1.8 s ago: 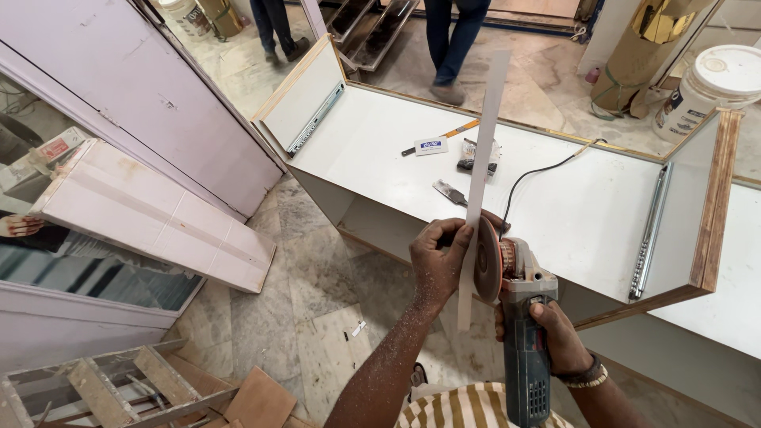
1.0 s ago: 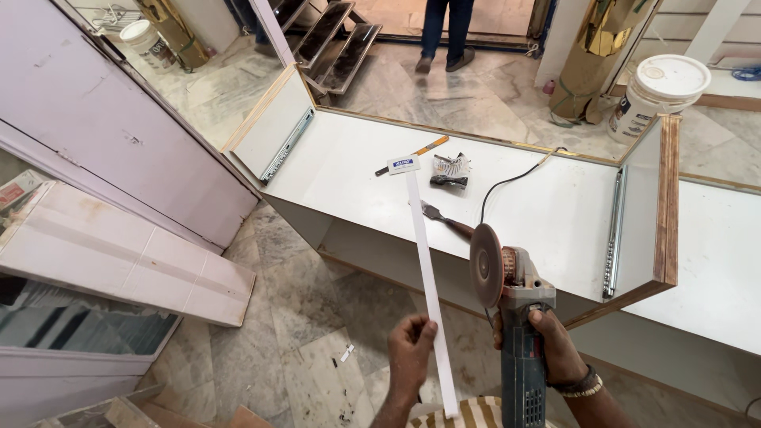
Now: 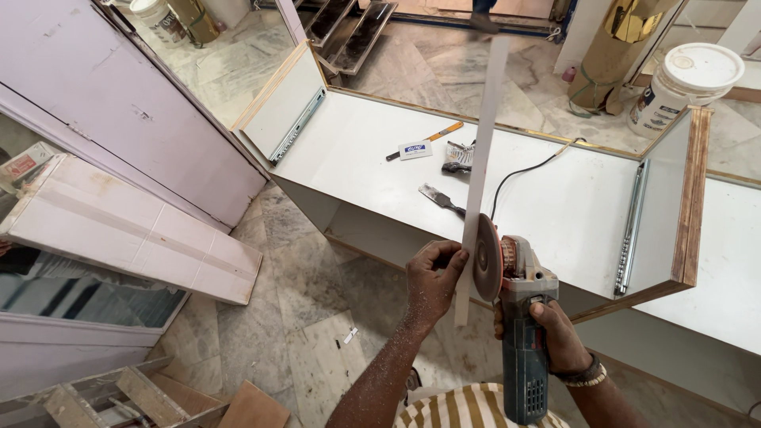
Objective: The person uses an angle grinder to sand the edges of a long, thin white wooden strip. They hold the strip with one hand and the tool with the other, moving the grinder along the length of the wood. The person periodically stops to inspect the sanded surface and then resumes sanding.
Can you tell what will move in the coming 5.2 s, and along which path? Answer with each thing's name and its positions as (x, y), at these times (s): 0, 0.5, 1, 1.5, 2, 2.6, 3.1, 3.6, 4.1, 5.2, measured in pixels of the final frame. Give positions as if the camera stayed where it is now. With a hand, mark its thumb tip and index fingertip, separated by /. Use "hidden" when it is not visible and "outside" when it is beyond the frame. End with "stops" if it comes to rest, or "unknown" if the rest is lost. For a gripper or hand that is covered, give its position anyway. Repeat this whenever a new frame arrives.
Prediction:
long thin white strip: (478, 181) (474, 169) (472, 157) (441, 152) (470, 143) (454, 139) (425, 292) (430, 237) (458, 156) (465, 145)
left hand: (465, 250)/(463, 250) (462, 242)/(459, 240) (459, 233)/(457, 232) (445, 225)/(441, 224) (457, 225)/(455, 222) (449, 209)/(445, 205) (430, 325)/(431, 326) (436, 308)/(435, 305) (452, 250)/(450, 249) (458, 227)/(455, 225)

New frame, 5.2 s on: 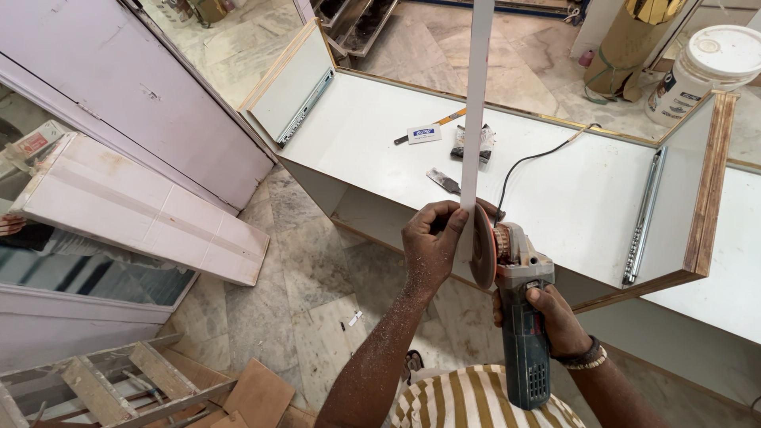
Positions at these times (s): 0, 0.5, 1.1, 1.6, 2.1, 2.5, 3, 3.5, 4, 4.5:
long thin white strip: (473, 125) (474, 122) (477, 123) (459, 123) (460, 130) (469, 133) (471, 134) (479, 133) (458, 139) (471, 147)
left hand: (464, 210)/(461, 209) (464, 206)/(461, 204) (466, 204)/(464, 201) (456, 211)/(452, 209) (453, 222)/(451, 221) (457, 224)/(455, 225) (458, 222)/(457, 220) (465, 223)/(464, 221) (452, 236)/(449, 236) (459, 252)/(456, 250)

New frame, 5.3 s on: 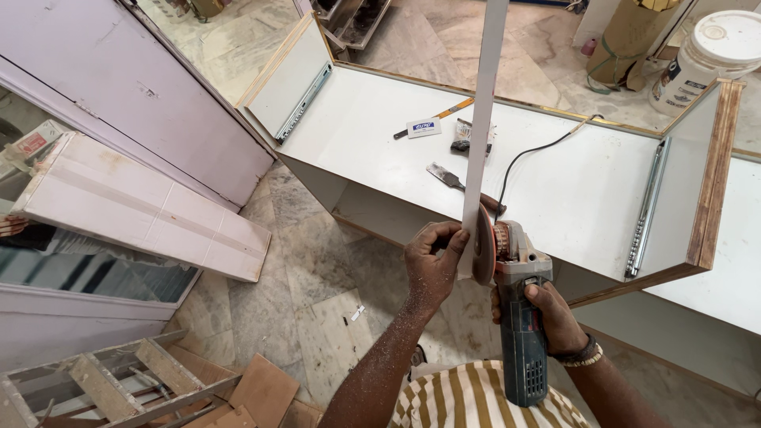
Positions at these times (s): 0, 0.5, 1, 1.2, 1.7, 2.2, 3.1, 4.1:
long thin white strip: (479, 136) (472, 145) (472, 142) (473, 140) (475, 136) (387, 162) (449, 184) (484, 160)
left hand: (464, 231)/(462, 231) (457, 254)/(454, 253) (461, 247)/(459, 245) (463, 242)/(461, 241) (463, 235)/(460, 234) (419, 232)/(412, 223) (446, 224)/(448, 228) (472, 238)/(470, 237)

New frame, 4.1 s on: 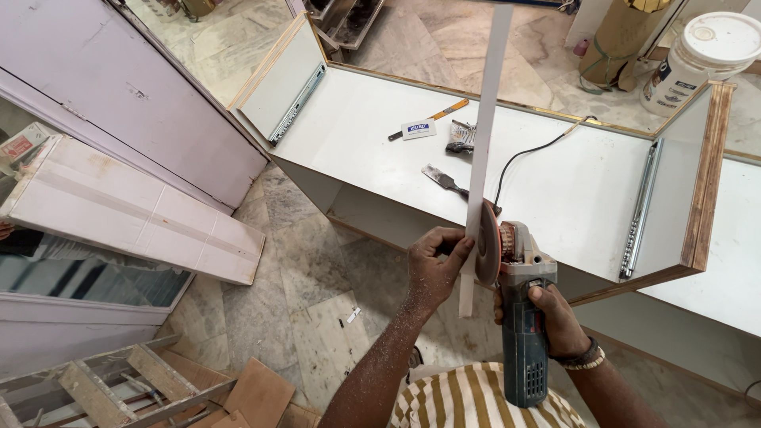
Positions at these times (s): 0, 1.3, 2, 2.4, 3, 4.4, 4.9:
long thin white strip: (480, 160) (495, 267) (531, 266) (541, 249) (477, 164) (378, 159) (357, 144)
angle grinder: (521, 296) (553, 280) (507, 262) (538, 228) (574, 196) (556, 181) (556, 181)
left hand: (470, 239)/(467, 238) (489, 334)/(477, 339) (482, 329)/(477, 278) (520, 278)/(511, 249) (472, 183)/(480, 192) (352, 196)/(356, 200) (319, 206)/(323, 213)
right hand: (535, 290)/(501, 288) (572, 274)/(545, 257) (532, 261)/(498, 261) (516, 242)/(516, 249) (562, 212)/(572, 216) (396, 120)/(396, 118) (380, 92)/(392, 73)

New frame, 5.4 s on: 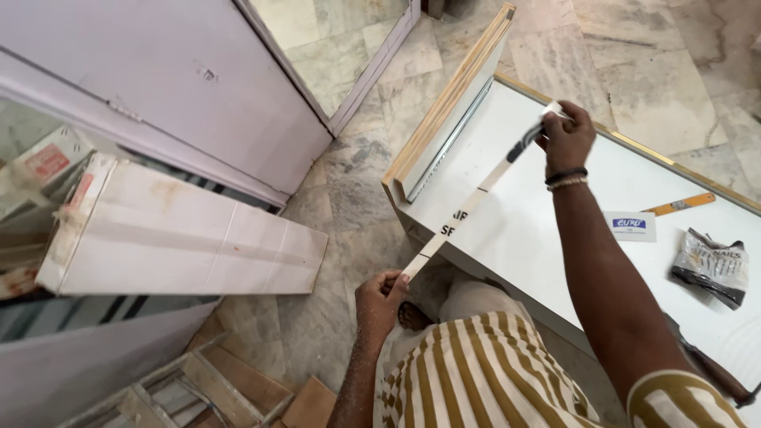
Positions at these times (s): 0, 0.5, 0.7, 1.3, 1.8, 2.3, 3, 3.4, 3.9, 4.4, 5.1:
long thin white strip: (478, 195) (447, 139) (441, 134) (453, 121) (462, 113) (457, 107) (437, 136) (444, 133) (447, 132) (463, 135) (466, 169)
left hand: (404, 277)/(402, 276) (396, 218)/(400, 223) (389, 215)/(394, 218) (450, 166)/(445, 141) (452, 150)/(446, 126) (442, 145)/(434, 135) (444, 139)/(426, 125) (448, 140)/(430, 124) (447, 147)/(428, 114) (480, 127)/(483, 113) (493, 131)/(530, 97)
right hand: (547, 114)/(556, 104) (491, 65)/(496, 58) (490, 58)/(501, 49) (494, 52)/(498, 66) (479, 86)/(486, 84) (472, 83)/(484, 80) (454, 108)/(462, 110) (447, 154)/(445, 160) (412, 195)/(418, 202) (413, 191)/(417, 198) (429, 212)/(433, 223)

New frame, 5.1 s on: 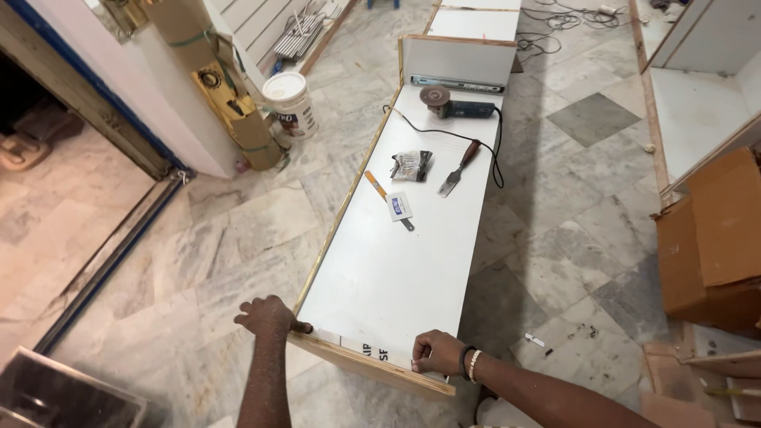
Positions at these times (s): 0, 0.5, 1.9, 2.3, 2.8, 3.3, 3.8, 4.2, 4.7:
long thin white strip: (356, 346) (354, 345) (708, 151) (632, 83) (637, 41) (642, 18) outside outside (645, 4)
left hand: (311, 332)/(270, 308) (309, 330)/(265, 307) (647, 195)/(641, 201) (603, 118)/(595, 123) (593, 94)/(589, 100) (629, 69)/(625, 75) (653, 39)/(649, 47) stops
right hand: (413, 368)/(420, 361) (412, 365)/(421, 360) (662, 178)/(656, 176) (624, 94)/(622, 99) (621, 60)/(618, 65) (631, 57)/(635, 65) (654, 35)/(643, 44) (656, 36)/(641, 45) (655, 42)/(650, 50)

